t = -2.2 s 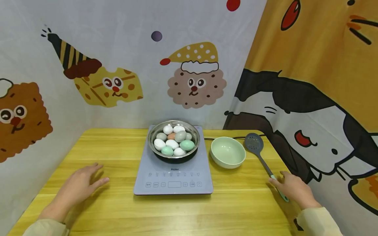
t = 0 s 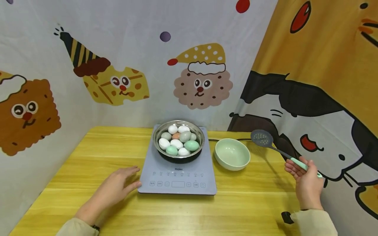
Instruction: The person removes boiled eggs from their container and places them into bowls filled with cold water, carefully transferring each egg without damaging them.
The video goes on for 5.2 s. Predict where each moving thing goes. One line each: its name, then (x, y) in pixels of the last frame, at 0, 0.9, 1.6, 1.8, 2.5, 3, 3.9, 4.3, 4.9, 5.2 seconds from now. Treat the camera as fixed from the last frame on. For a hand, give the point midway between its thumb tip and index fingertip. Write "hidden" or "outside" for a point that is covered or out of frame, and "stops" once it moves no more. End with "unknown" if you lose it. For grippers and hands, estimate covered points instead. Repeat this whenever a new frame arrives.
grey slotted spoon with mint handle: (280, 151) (219, 129) (201, 131) (202, 140) (206, 145) (206, 145) (208, 142) (247, 141) (257, 158) (253, 157)
grey egg: (185, 136) (185, 136) (182, 141) (178, 149) (179, 150) (175, 150) (178, 144) (215, 137) (230, 155) (229, 156)
left hand: (140, 177) (145, 184) stops
right hand: (307, 157) (236, 136) (215, 135) (216, 143) (225, 149) (223, 145) (232, 138) (271, 140) (278, 155) (272, 156)

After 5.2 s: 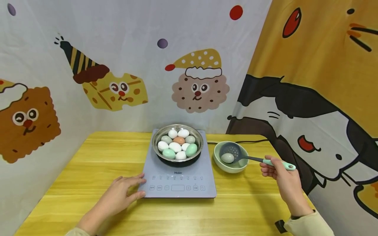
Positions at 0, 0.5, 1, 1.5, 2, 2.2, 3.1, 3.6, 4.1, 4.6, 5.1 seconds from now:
grey slotted spoon with mint handle: (252, 158) (252, 158) (251, 157) (251, 157) (251, 154) (254, 152) (195, 145) (187, 150) (184, 148) (182, 150) (190, 146)
right hand: (269, 157) (269, 157) (268, 157) (264, 160) (264, 160) (267, 159) (206, 152) (198, 159) (194, 156) (192, 158) (206, 152)

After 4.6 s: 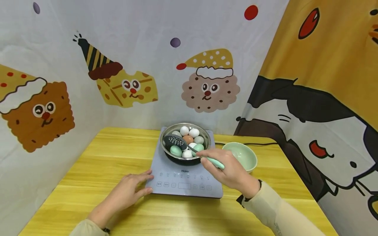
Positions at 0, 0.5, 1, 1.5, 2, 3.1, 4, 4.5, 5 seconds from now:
grey slotted spoon with mint handle: (191, 149) (199, 146) (199, 146) (205, 147) (224, 144) (274, 158) (263, 164) (263, 160) (224, 136)
mint green egg: (176, 151) (174, 150) (174, 150) (175, 149) (192, 142) (242, 151) (238, 163) stops
right hand: (201, 158) (215, 152) (215, 153) (227, 142) (248, 140) (296, 158) (278, 168) (276, 170) (244, 146)

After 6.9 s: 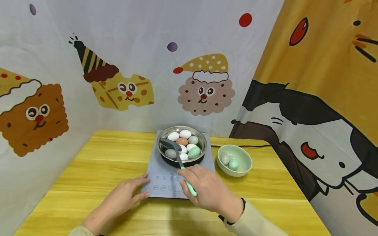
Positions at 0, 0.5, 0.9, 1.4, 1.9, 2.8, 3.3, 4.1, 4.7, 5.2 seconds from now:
grey slotted spoon with mint handle: (178, 156) (185, 151) (193, 145) (196, 146) (192, 149) (201, 153) (208, 151) (228, 154) (241, 157) (266, 162)
white egg: (171, 153) (169, 152) (169, 150) (167, 148) (167, 149) (171, 148) (176, 146) (196, 145) (216, 147) (246, 148)
right hand: (180, 177) (189, 161) (205, 150) (213, 147) (209, 153) (223, 150) (230, 150) (253, 153) (269, 157) (293, 162)

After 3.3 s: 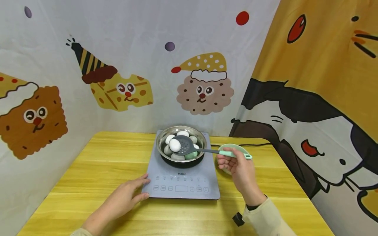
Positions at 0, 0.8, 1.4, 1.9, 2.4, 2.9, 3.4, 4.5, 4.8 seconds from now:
grey slotted spoon with mint handle: (207, 151) (227, 153) (240, 156) (265, 160) (267, 163) (266, 160) (259, 157) (201, 150) (196, 153)
white egg: (175, 146) (195, 144) (215, 146) (245, 146) (243, 151) (239, 152) (233, 156) stops
right hand: (229, 149) (252, 151) (269, 155) (293, 161) (293, 163) (286, 163) (273, 167) (217, 163) (211, 165)

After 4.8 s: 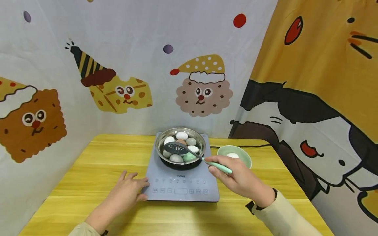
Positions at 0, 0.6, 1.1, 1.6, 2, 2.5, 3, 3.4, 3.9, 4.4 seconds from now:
grey slotted spoon with mint handle: (195, 154) (190, 160) (192, 157) (197, 151) (200, 149) (219, 148) (229, 150) (244, 153) (268, 160) (260, 162)
white egg: (177, 159) (177, 159) (175, 158) (171, 155) (169, 148) (188, 146) (197, 145) (211, 147) (235, 153) (229, 158)
right hand: (210, 166) (200, 176) (204, 169) (218, 152) (226, 147) (246, 145) (256, 147) (273, 151) (294, 160) (284, 164)

